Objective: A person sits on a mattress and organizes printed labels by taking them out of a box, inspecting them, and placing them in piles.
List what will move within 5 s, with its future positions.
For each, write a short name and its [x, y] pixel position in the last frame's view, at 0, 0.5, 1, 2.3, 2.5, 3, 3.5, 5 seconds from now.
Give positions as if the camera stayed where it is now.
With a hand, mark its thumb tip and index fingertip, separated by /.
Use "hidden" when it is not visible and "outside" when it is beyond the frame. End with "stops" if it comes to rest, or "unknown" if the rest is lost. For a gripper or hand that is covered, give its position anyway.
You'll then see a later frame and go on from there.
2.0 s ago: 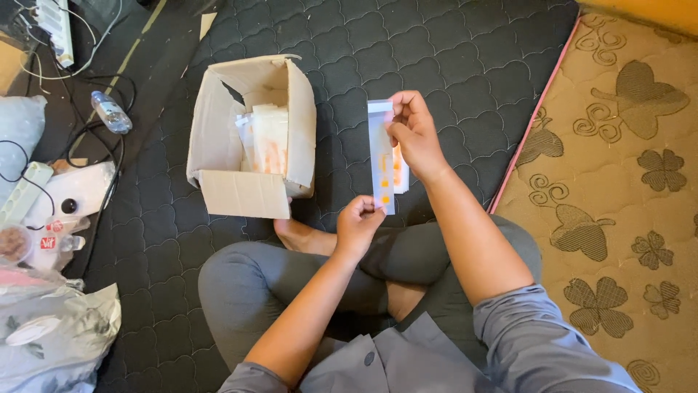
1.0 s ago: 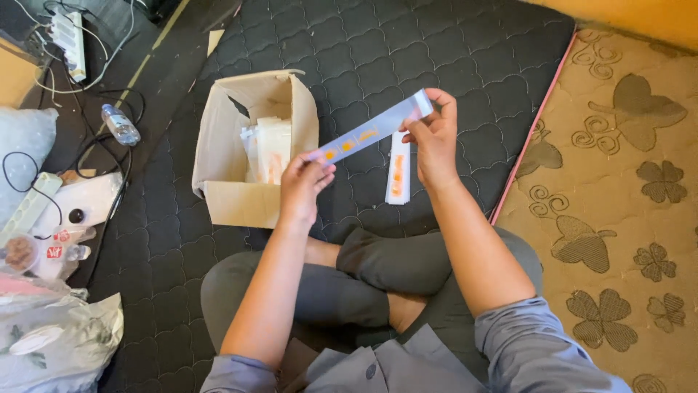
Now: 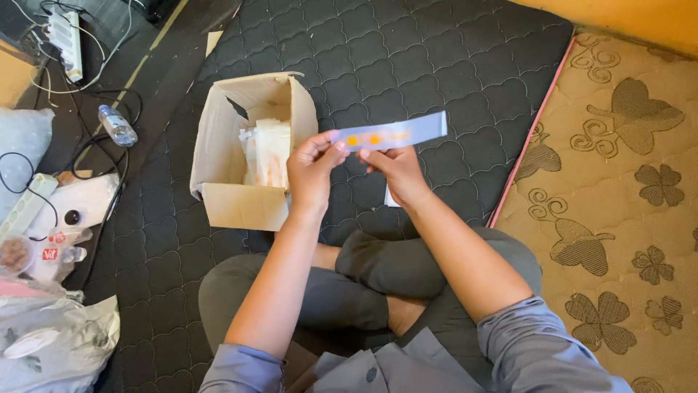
translucent label sleeve with orange print: [389, 134] [375, 131] [344, 125] [348, 123] [355, 120] [357, 121] [359, 122] [357, 131]
left hand: [342, 144]/[337, 133] [315, 140]/[309, 129] [287, 130]/[280, 120] [326, 130]/[319, 127] [305, 128]/[299, 126] [301, 126]/[300, 123] [297, 131]/[295, 125] [299, 144]/[296, 136]
right hand: [361, 152]/[365, 144] [378, 140]/[381, 134] [387, 132]/[392, 127] [393, 131]/[399, 126] [400, 129]/[406, 125] [401, 126]/[406, 122] [402, 126]/[407, 123] [401, 131]/[405, 128]

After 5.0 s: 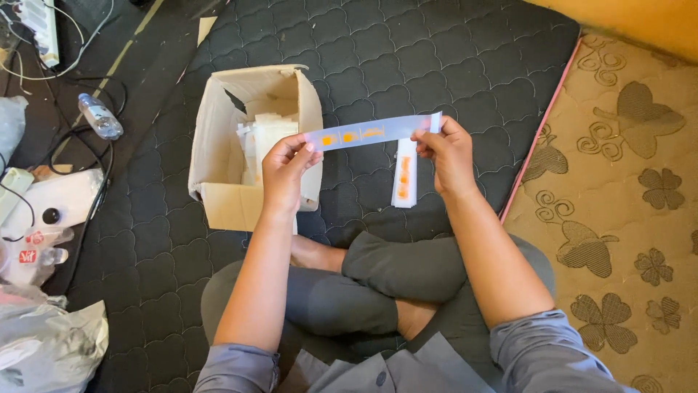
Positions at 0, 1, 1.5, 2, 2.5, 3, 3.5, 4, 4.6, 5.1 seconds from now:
translucent label sleeve with orange print: [373, 132] [373, 132] [373, 132] [374, 133] [374, 133] [375, 129] [372, 140] [375, 140] [402, 152] [376, 139]
left hand: [312, 145]/[308, 136] [310, 146]/[304, 134] [311, 146]/[306, 135] [312, 145]/[307, 136] [313, 146]/[308, 136] [313, 148]/[309, 140] [302, 149]/[307, 147] [318, 149]/[307, 142] [351, 165]/[344, 150] [314, 150]/[308, 136]
right hand: [418, 133]/[422, 130] [419, 133]/[424, 130] [421, 132]/[424, 130] [420, 131]/[426, 130] [420, 132]/[425, 130] [421, 130]/[425, 125] [433, 127]/[426, 122] [416, 136]/[431, 113] [367, 167]/[369, 160] [401, 142]/[402, 138]

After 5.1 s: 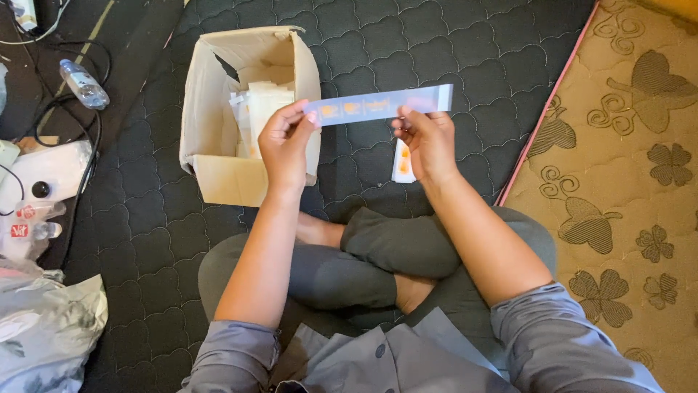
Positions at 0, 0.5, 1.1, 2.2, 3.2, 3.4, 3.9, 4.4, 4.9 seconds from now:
translucent label sleeve with orange print: [378, 106] [361, 106] [336, 126] [394, 87] [367, 124] [367, 117] [363, 114] [355, 142] [358, 115]
left hand: [312, 117]/[306, 102] [305, 112]/[299, 98] [370, 132]/[363, 133] [342, 147]/[340, 129] [359, 175]/[357, 165] [359, 178]/[358, 168] [359, 176]/[357, 170] [345, 138]/[347, 130] [351, 152]/[356, 151]
right hand: [404, 110]/[406, 106] [404, 110]/[407, 106] [379, 129]/[383, 124] [431, 68]/[443, 66] [365, 162]/[363, 136] [372, 140]/[368, 116] [369, 81]/[367, 79] [355, 125]/[356, 118] [362, 83]/[363, 80]

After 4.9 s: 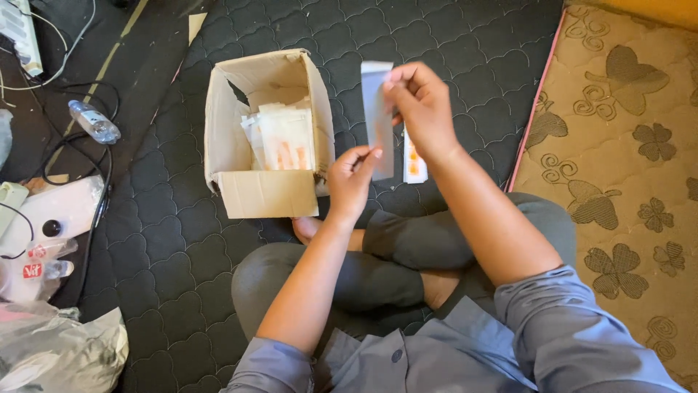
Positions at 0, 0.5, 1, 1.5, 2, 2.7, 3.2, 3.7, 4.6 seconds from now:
translucent label sleeve with orange print: [377, 120] [400, 109] [410, 118] [412, 140] stops
left hand: [378, 151]/[380, 152] [393, 164]/[395, 163] [402, 165]/[400, 160] [406, 180]/[401, 172] [408, 179]/[403, 173] [409, 176]/[405, 169] [293, 130]/[298, 122] [280, 148]/[269, 145] [289, 170]/[284, 165]
right hand: [388, 86]/[389, 83] [413, 67]/[416, 69] [423, 88]/[423, 84] [423, 114]/[420, 108] [427, 118]/[424, 113] [423, 108]/[423, 105] [340, 96]/[335, 89] [247, 96]/[242, 94] [297, 141]/[304, 140]

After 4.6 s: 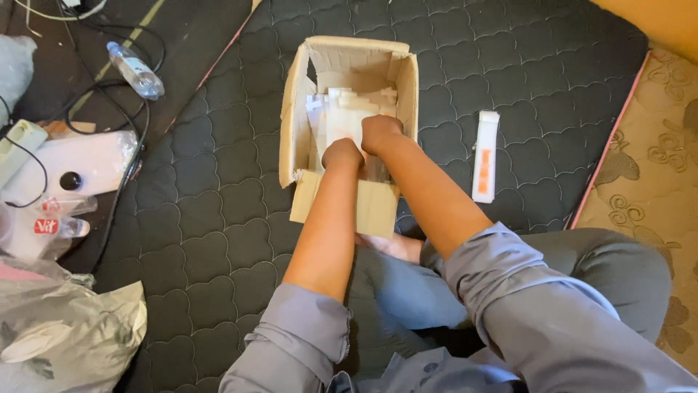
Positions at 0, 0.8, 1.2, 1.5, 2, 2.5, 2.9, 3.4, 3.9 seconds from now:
translucent label sleeve with orange print: hidden hidden [359, 104] [463, 139] [496, 172] [503, 165] stops
left hand: [358, 167]/[351, 160] [351, 161]/[347, 157] [357, 115]/[361, 113] [458, 160]/[460, 151] [492, 205]/[482, 188] [489, 211]/[479, 197] stops
right hand: [370, 138]/[373, 137] [367, 136]/[368, 134] [357, 102]/[352, 92] [467, 143]/[478, 112] [499, 173]/[501, 162] [507, 169]/[509, 160] [511, 164]/[510, 155] [511, 158]/[508, 151] [518, 154]/[515, 147]

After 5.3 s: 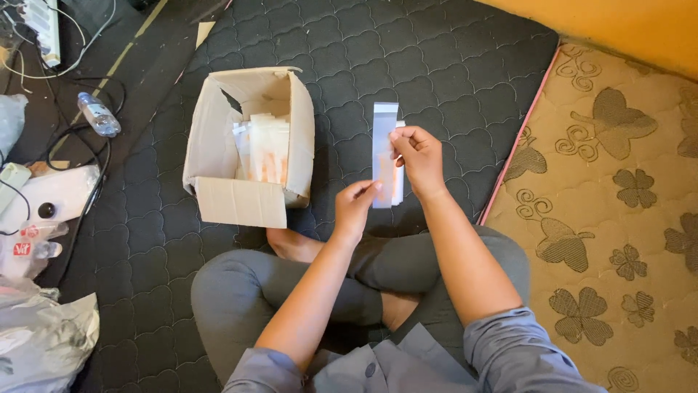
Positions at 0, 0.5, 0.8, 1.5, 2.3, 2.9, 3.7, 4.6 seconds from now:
translucent label sleeve with orange print: [383, 155] [384, 152] [378, 142] [375, 141] [388, 167] [391, 157] [373, 125] [362, 135]
left hand: [382, 183]/[379, 182] [378, 200]/[376, 195] [376, 192]/[374, 188] [375, 181]/[373, 177] [383, 211]/[381, 206] [375, 206]/[371, 197] [326, 120]/[322, 120] [395, 138]/[390, 139]
right hand: [394, 137]/[392, 134] [396, 135]/[394, 130] [380, 158]/[380, 133] [384, 166]/[377, 136] [398, 142]/[398, 133] [407, 135]/[410, 128] [409, 134]/[414, 131] [397, 143]/[402, 138]

